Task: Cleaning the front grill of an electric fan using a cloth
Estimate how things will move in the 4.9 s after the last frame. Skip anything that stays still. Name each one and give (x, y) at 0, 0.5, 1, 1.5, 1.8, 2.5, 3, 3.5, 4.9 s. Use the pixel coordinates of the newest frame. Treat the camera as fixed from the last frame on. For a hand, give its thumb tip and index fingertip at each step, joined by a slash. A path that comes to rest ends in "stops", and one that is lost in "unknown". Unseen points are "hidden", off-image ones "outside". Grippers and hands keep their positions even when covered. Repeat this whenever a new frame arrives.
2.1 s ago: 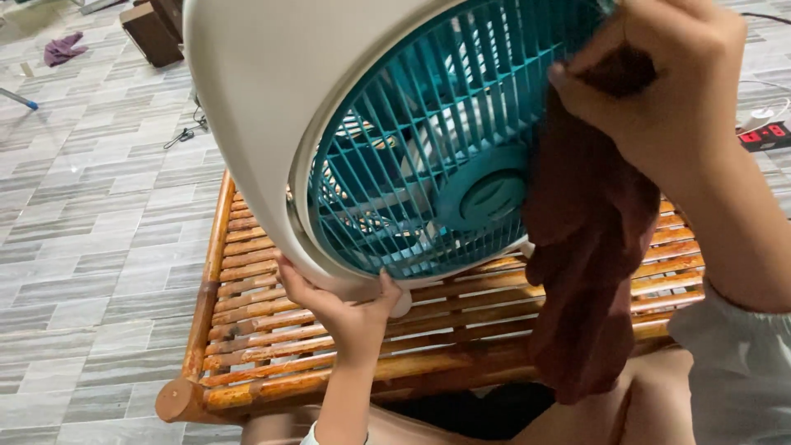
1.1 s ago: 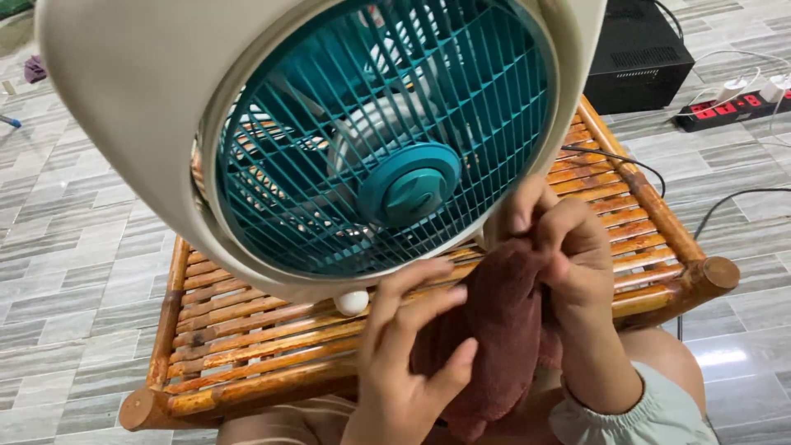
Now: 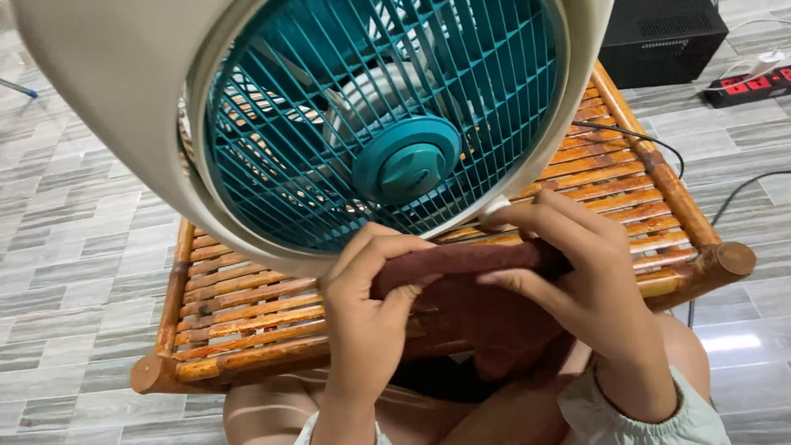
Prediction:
dark maroon cloth: (484, 297) (486, 300) (476, 339) (479, 322) (466, 328) (437, 346) (455, 335) (450, 347) (553, 200)
left hand: (437, 276)/(433, 253) (441, 270)/(451, 235) (418, 331)/(445, 332) (422, 280)/(431, 263) (443, 284)/(455, 239) (406, 292)/(425, 279) (442, 297)/(427, 279) (410, 296)/(388, 286) (338, 253)/(224, 243)
right hand: (485, 287)/(492, 225) (506, 279)/(493, 246) (510, 327)/(449, 257) (500, 292)/(489, 262) (491, 265)/(491, 259) (453, 337)/(459, 207) (429, 345)/(428, 281) (442, 308)/(424, 266) (511, 53)/(515, 1)

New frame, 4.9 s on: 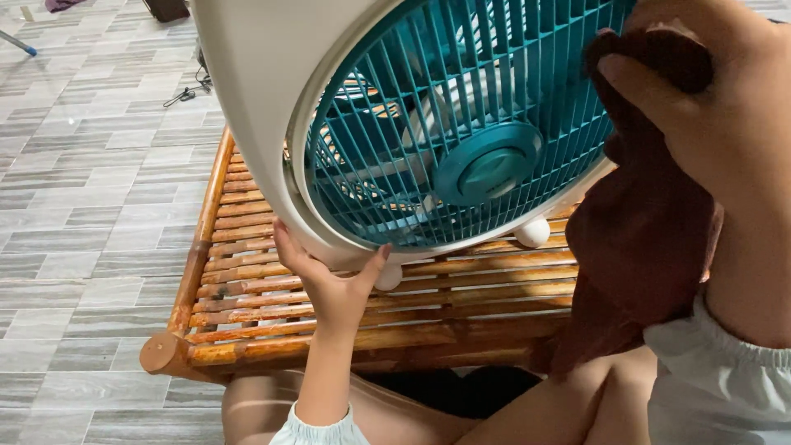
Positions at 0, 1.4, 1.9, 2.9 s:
dark maroon cloth: (640, 216) (619, 212) (627, 218) (645, 220)
right hand: (619, 68)/(639, 18) (602, 51)/(635, 2) (611, 74)/(627, 35) (609, 61)/(637, 45)

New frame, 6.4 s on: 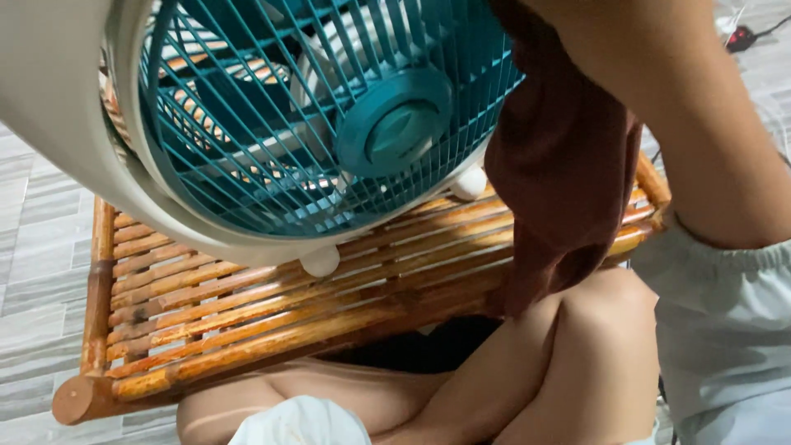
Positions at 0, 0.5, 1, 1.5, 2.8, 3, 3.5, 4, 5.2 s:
dark maroon cloth: (562, 161) (565, 176) (587, 167) (586, 178) (582, 196) (579, 169) (567, 169) (602, 177) (553, 200)
right hand: (505, 5)/outside outside outside outside (545, 31)/outside outside outside outside (542, 28)/outside

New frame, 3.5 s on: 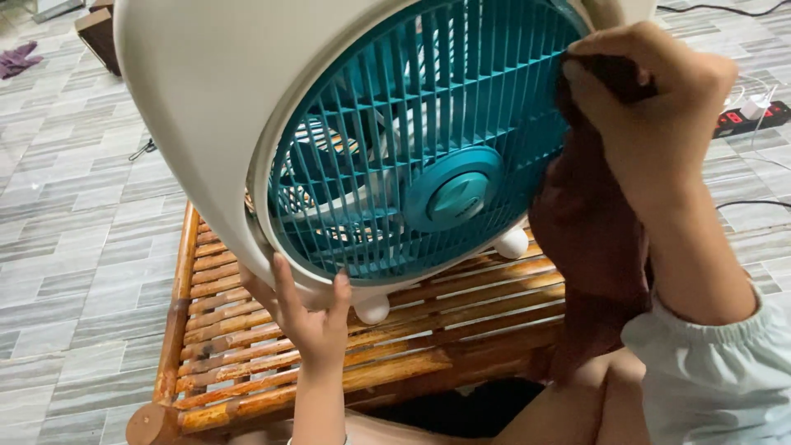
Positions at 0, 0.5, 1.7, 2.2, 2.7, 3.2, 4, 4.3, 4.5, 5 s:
dark maroon cloth: (591, 222) (622, 230) (579, 247) (586, 253) (606, 235) (589, 243) (609, 231) (615, 243) (614, 226) (607, 230)
right hand: (572, 75)/(580, 58) (616, 75)/(632, 58) (569, 110)/(577, 90) (581, 115)/(584, 94) (597, 84)/(603, 60) (597, 95)/(598, 79) (593, 68)/(613, 56) (588, 104)/(606, 96) (595, 61)/(618, 59) (598, 73)/(618, 73)

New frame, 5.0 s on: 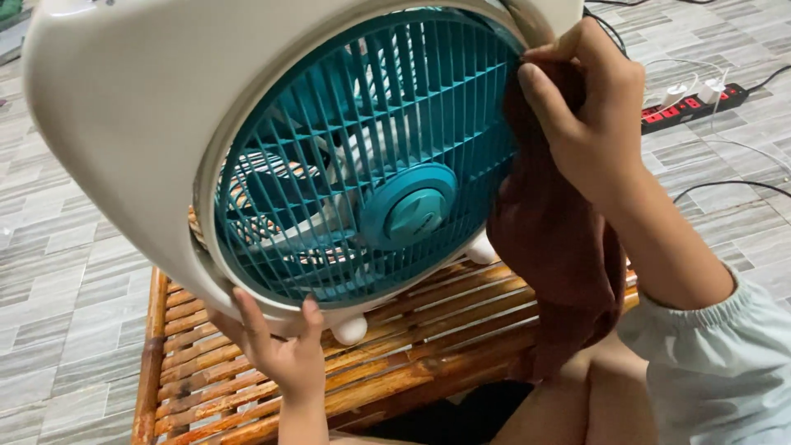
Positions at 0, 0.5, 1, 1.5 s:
dark maroon cloth: (556, 229) (564, 235) stops
right hand: (527, 74)/(545, 72) (528, 82)/(540, 76) (553, 108)/(554, 94) (539, 101)/(538, 82)

